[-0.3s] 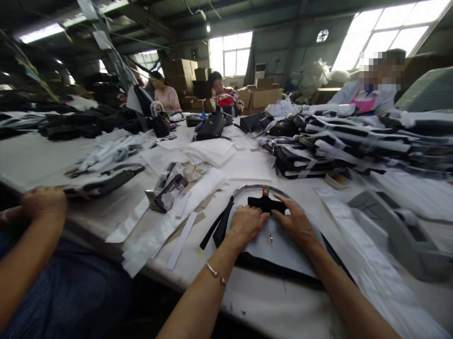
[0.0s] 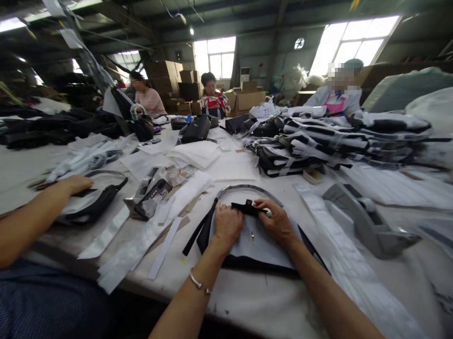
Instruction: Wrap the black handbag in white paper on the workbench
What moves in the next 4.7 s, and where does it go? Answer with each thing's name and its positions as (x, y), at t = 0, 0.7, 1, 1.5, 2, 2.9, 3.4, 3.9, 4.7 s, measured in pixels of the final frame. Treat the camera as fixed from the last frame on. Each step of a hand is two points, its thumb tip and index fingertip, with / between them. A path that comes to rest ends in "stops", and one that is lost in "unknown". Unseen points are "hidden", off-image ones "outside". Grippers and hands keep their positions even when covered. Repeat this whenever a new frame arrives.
black handbag with gold clasp: (248, 231) (250, 237) (251, 238) (252, 241) (252, 243) (251, 240) stops
left hand: (240, 211)/(239, 216) (225, 209)/(232, 207) (235, 206)/(237, 206) (257, 257)/(252, 251) (257, 258)/(251, 255) (252, 257)/(257, 250) (254, 255)/(254, 252) (253, 260)/(253, 259) (252, 258)/(256, 252)
right hand: (261, 213)/(258, 210) (263, 232)/(247, 224) (261, 234)/(248, 222) (257, 229)/(250, 221) (253, 240)/(247, 226) (252, 239)/(247, 232) (252, 235)/(247, 233) (252, 243)/(248, 249) (255, 226)/(260, 234)

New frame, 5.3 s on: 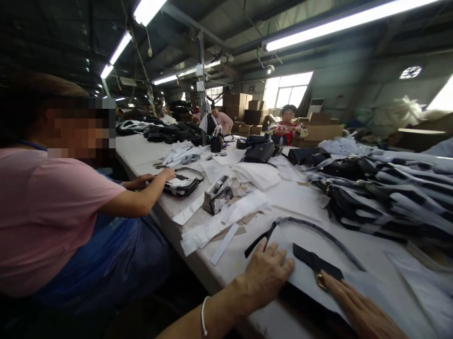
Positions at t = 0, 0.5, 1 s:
left hand: (292, 275)/(296, 263) (312, 262)/(296, 258) (302, 253)/(290, 246)
right hand: (338, 315)/(323, 281) (358, 328)/(321, 283) (335, 320)/(322, 279)

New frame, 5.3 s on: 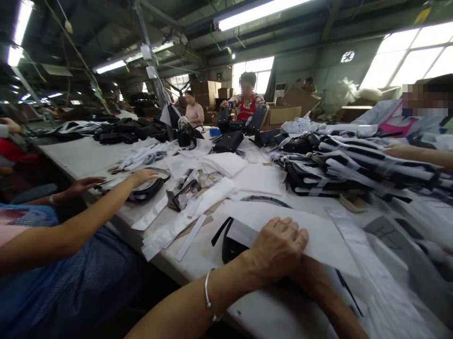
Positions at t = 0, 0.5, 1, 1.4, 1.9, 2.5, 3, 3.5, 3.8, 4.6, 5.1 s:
black handbag with gold clasp: (280, 262) (261, 240) (277, 256) (272, 255) (272, 249) (269, 247) (270, 249) (270, 247) (270, 249) stops
white paper sheet: (287, 231) (265, 222) (262, 219) (262, 214) (261, 188) (261, 199) (261, 199) (261, 199) (261, 199) (261, 199) (263, 203)
left hand: (302, 246)/(305, 232) (295, 258)/(291, 256) (275, 241)/(276, 243) (277, 233)/(287, 221) (274, 244)/(273, 245) (273, 251)/(267, 239) (252, 261)/(267, 248) (260, 261)/(265, 255) (256, 267)/(266, 253) (271, 283)/(285, 265) (275, 294)/(280, 267)
right hand: (278, 248)/(276, 242) (246, 232)/(245, 220) (293, 238)/(304, 217) (286, 236)/(282, 235) (288, 201)/(284, 197) (288, 293)/(273, 237) (300, 281)/(274, 248) (280, 269)/(278, 265) (291, 275)/(267, 251) (290, 280)/(267, 258) (279, 222)/(266, 203)

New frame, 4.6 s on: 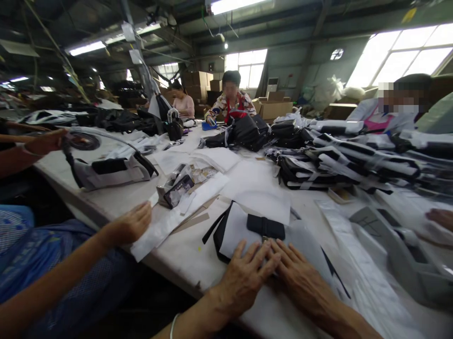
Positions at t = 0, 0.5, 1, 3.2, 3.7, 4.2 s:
white paper sheet: (260, 193) (257, 198) (257, 192) (254, 179) stops
left hand: (267, 277)/(280, 258) (270, 286)/(275, 260) (271, 270)/(275, 261) (263, 273)/(280, 262) unknown
right hand: (284, 271)/(262, 252) (273, 216)/(260, 198) (266, 206)/(260, 210) (357, 236)/(359, 249) (331, 193)/(332, 191) (324, 194)/(325, 193)

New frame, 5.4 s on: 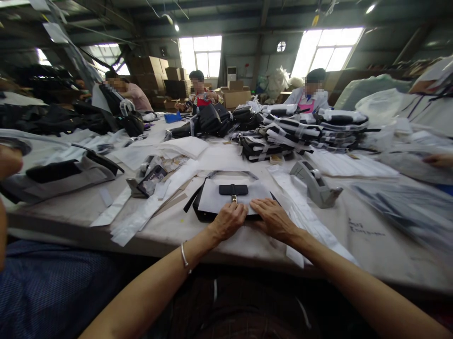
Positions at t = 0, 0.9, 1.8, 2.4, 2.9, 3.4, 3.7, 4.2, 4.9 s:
white foam roll: hidden hidden hidden hidden (227, 228) (227, 218) (223, 215) (223, 216) hidden
left hand: (242, 213)/(246, 207) (216, 235)/(222, 222) unknown
right hand: (256, 221)/(249, 205) (250, 214)/(240, 206) (248, 213)/(238, 203) (249, 212)/(239, 208) unknown

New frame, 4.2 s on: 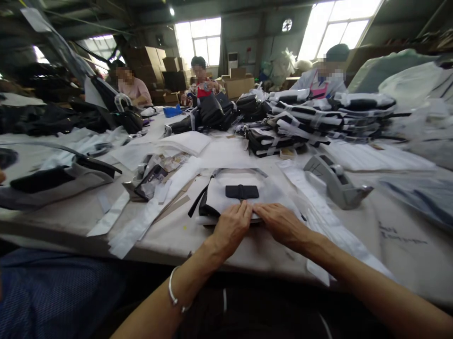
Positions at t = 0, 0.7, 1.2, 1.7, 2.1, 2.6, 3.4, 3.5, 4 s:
black handbag with gold clasp: (241, 202) (243, 202) (238, 198) (235, 199) (235, 194) (235, 187) (236, 186) (237, 186) (236, 201)
white foam roll: (230, 222) hidden hidden (221, 218) (243, 209) (243, 191) (243, 193) (244, 193) hidden
long white paper strip: hidden hidden hidden hidden (304, 227) (296, 217) (272, 233) (264, 238) (280, 214)
left hand: (246, 215)/(252, 205) (249, 218)/(255, 207) (240, 208)/(251, 197) (246, 208)/(250, 201) (233, 206)/(244, 199) (223, 198)/(227, 187) (222, 198)/(229, 185) (223, 199)/(230, 185) (243, 215)/(251, 208)
right hand: (265, 214)/(254, 211) (270, 219)/(260, 205) (264, 204)/(255, 193) (257, 207)/(252, 203) (298, 203)/(291, 196) (287, 233)/(288, 237) (270, 201)/(274, 190) (260, 201)/(261, 187) (282, 172)/(278, 174)

